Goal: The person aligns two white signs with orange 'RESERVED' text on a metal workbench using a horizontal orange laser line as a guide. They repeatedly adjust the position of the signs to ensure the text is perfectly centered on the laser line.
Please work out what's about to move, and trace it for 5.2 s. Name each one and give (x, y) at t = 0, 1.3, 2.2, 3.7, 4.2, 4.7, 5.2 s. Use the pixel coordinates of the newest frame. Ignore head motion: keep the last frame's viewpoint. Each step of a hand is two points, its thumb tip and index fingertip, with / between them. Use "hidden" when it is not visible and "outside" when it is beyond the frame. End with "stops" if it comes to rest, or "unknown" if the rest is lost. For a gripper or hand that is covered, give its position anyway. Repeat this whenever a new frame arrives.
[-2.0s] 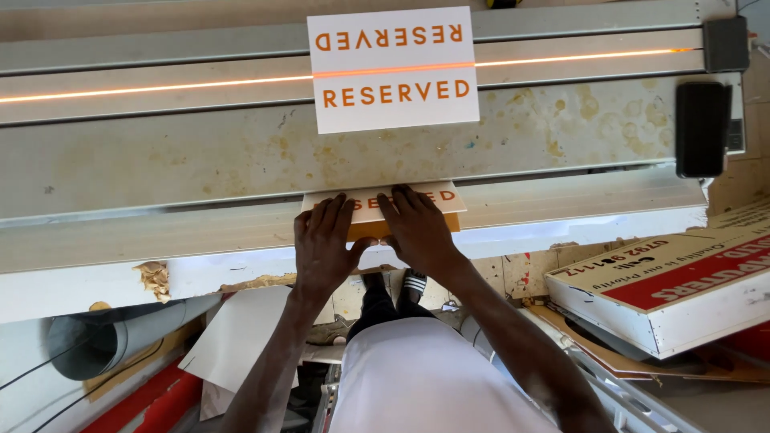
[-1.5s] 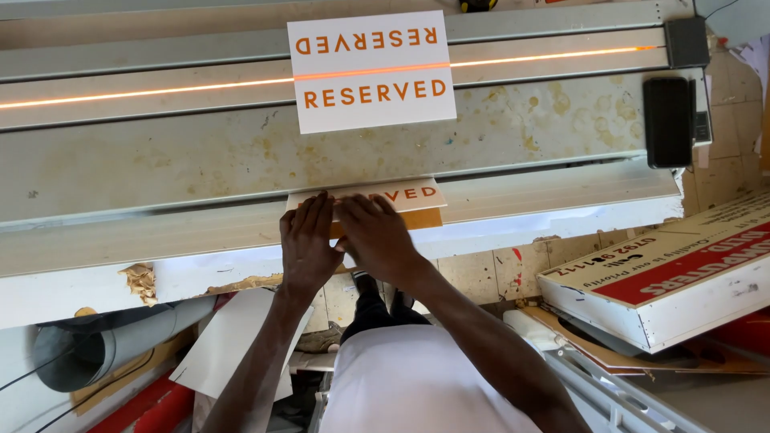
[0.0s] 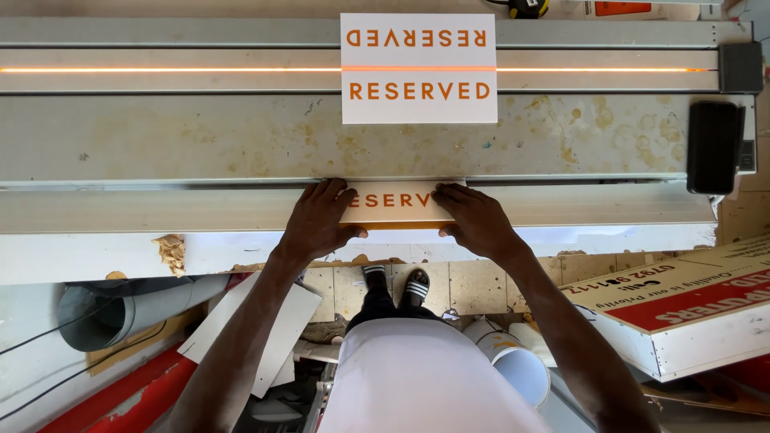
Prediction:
folded white RESERVED sign: (395, 204) (390, 209) (398, 219) (401, 217) (408, 209) (422, 209) (420, 197)
left hand: (359, 230)/(354, 196) (354, 239)/(348, 197) (308, 195)/(329, 210) (426, 205)/(424, 201) (325, 183)/(341, 181) (336, 183)/(351, 185) (351, 185)/(358, 183)
right hand: (441, 231)/(432, 198) (437, 236)/(424, 200) (440, 247)/(460, 207) (460, 197)/(455, 197) (469, 191)/(463, 193) (387, 195)/(384, 187) (391, 190)/(388, 193)

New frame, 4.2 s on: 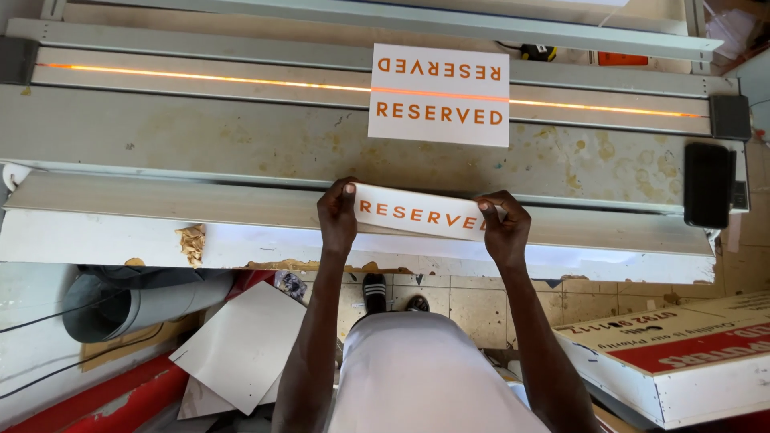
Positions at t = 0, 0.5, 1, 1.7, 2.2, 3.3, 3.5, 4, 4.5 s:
folded white RESERVED sign: (423, 213) (436, 214) (435, 203) (430, 201) (431, 201) (440, 210) (434, 223) (436, 216) (429, 217)
left hand: (348, 184)/(363, 183) (358, 183)/(372, 187) (372, 186)/(379, 185) (372, 185)/(377, 186) (369, 185)/(374, 188) (461, 189)/(457, 179) (435, 256)/(443, 203) (412, 224)/(419, 199) (405, 239)/(418, 202)
right hand: (481, 200)/(476, 201) (404, 199)/(402, 192) (407, 197)/(405, 198) (454, 192)/(452, 193) (501, 187)/(490, 188) (503, 183)/(493, 186) (493, 200)/(487, 198) (508, 213)/(507, 200) (468, 243)/(483, 204)

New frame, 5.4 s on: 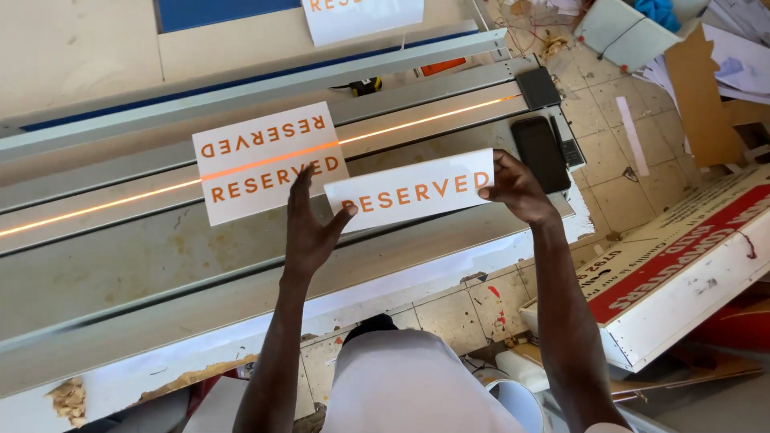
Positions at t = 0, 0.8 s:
folded white RESERVED sign: (411, 192) (447, 161)
left hand: (354, 209)/(311, 169) (414, 168)/(370, 158)
right hand: (480, 195)/(477, 159) (498, 166)/(490, 141)

